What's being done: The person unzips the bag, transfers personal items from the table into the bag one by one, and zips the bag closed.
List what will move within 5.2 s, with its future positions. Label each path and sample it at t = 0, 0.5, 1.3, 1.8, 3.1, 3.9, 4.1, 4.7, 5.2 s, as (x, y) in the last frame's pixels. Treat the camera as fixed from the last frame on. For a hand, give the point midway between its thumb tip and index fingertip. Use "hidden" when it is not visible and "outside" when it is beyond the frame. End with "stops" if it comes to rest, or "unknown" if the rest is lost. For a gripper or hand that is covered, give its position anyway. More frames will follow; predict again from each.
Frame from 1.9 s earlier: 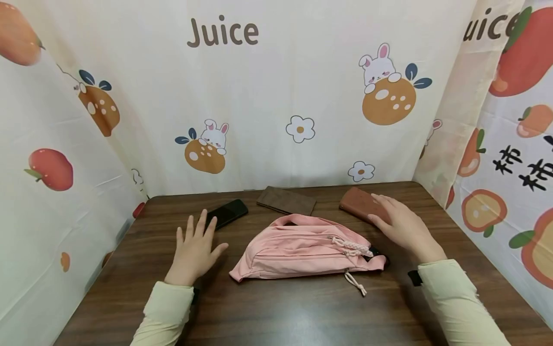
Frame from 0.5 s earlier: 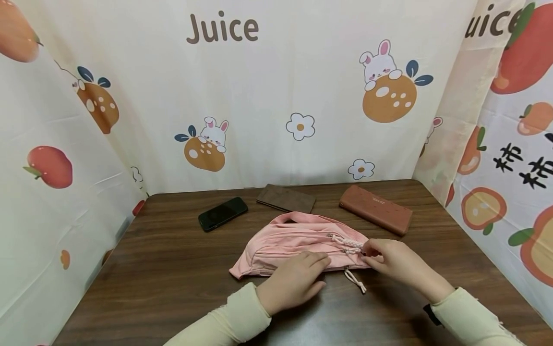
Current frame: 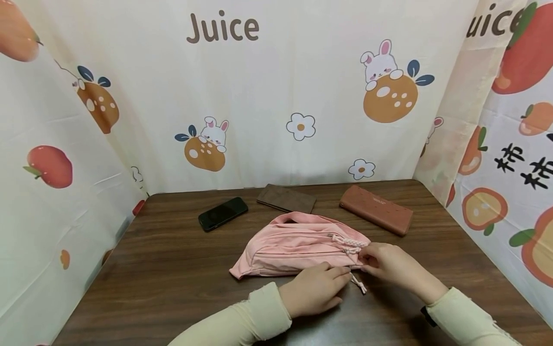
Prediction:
pink fabric waist bag: (301, 246) (301, 246) (300, 246) (299, 245) (296, 238) stops
left hand: (349, 291) (355, 294) (344, 293) (341, 288) (329, 260) (317, 261) (314, 261) (303, 263) (297, 266)
right hand: (364, 266) (363, 265) (362, 263) (361, 261) (357, 255) (357, 250) stops

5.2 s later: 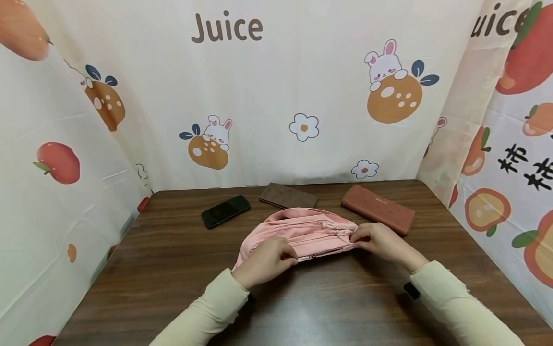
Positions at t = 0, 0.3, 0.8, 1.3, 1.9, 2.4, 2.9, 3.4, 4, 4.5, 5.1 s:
left hand: (297, 264) (291, 265) (283, 265) (273, 268) (255, 274) (242, 279) (234, 281) (234, 278) (257, 261) (280, 259) (282, 260)

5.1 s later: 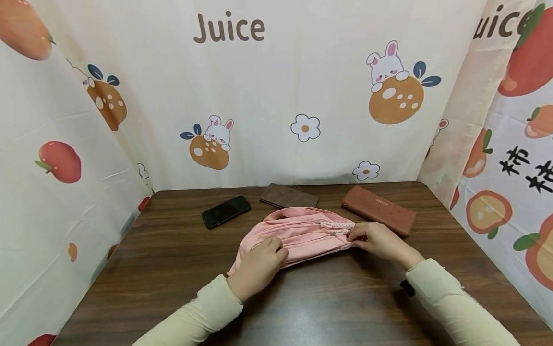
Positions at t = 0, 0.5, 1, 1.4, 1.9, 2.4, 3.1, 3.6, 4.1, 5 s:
left hand: (283, 261) (281, 262) (274, 259) (275, 261) (272, 261) (270, 262) unknown

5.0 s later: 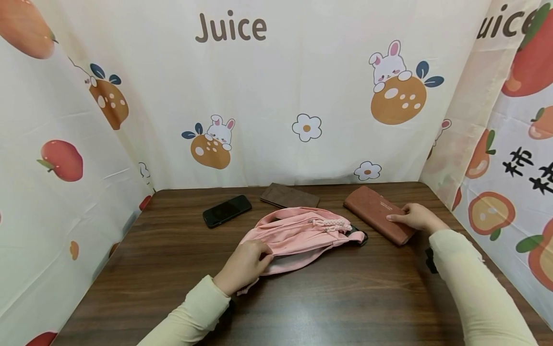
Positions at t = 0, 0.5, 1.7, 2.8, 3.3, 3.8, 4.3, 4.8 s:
reddish-brown long zip wallet: (380, 214) (380, 216) (379, 218) (379, 212) (370, 220) (360, 233) (347, 257) (336, 281)
right hand: (398, 216) (398, 218) (392, 218) (393, 218) (383, 228) (374, 243) (362, 265) (354, 286)

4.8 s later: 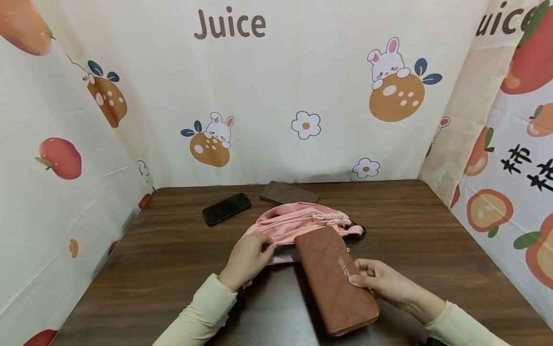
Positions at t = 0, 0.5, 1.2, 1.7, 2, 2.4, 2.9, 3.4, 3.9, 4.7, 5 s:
reddish-brown long zip wallet: (334, 278) (327, 292) (319, 287) (319, 268) (316, 263) (314, 257) (311, 252) (310, 249) (306, 249) (302, 251) (305, 248)
left hand: (272, 250) (272, 249) (273, 248) (276, 248) (277, 247) (278, 247) (280, 247) (282, 249) stops
right hand: (352, 283) (344, 295) (335, 289) (333, 273) (331, 270) (328, 266) (322, 260) (322, 254) (318, 250) (315, 249) (318, 244)

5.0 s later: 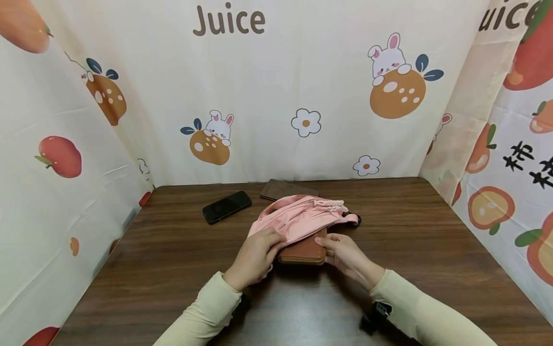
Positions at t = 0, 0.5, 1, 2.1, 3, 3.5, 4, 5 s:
reddish-brown long zip wallet: (305, 246) (306, 242) (307, 242) (300, 244) (297, 244) (295, 248) (293, 249) hidden
right hand: (319, 242) (318, 237) (317, 237) (308, 239) (305, 245) (295, 244) (295, 247) (286, 245)

